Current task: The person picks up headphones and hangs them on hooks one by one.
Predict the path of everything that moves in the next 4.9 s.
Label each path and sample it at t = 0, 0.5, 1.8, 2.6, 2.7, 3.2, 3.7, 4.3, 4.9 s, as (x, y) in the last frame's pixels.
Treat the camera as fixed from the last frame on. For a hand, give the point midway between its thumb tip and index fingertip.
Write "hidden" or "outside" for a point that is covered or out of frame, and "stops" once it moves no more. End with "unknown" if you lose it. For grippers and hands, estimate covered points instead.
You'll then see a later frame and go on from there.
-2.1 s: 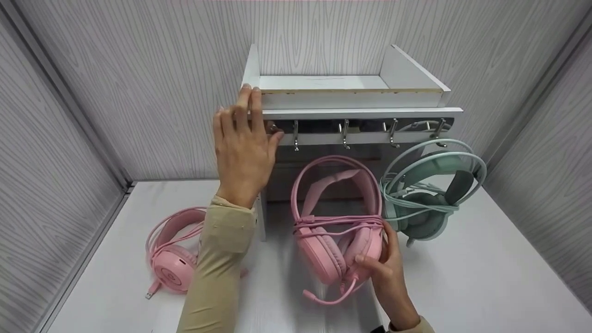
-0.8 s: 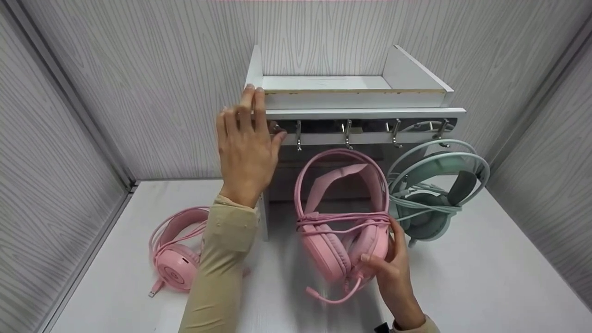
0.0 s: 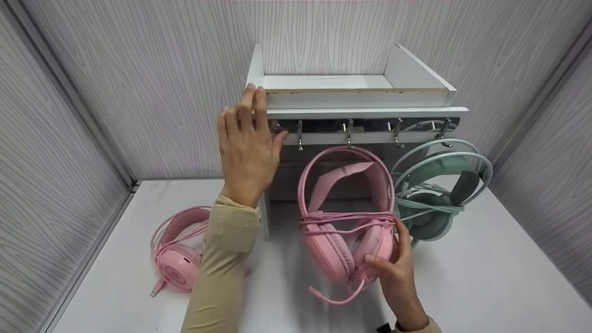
pink headphones: hidden (348, 219) (349, 223) (352, 228) (353, 229) (354, 229) (357, 232) stops

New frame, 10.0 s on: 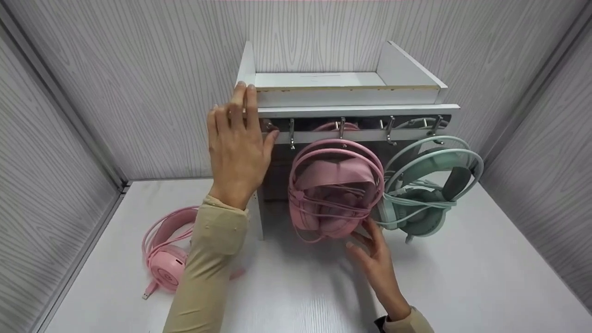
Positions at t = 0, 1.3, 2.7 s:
left hand: (262, 104) (208, 217) (186, 257)
right hand: (353, 223) (407, 164) (403, 86)

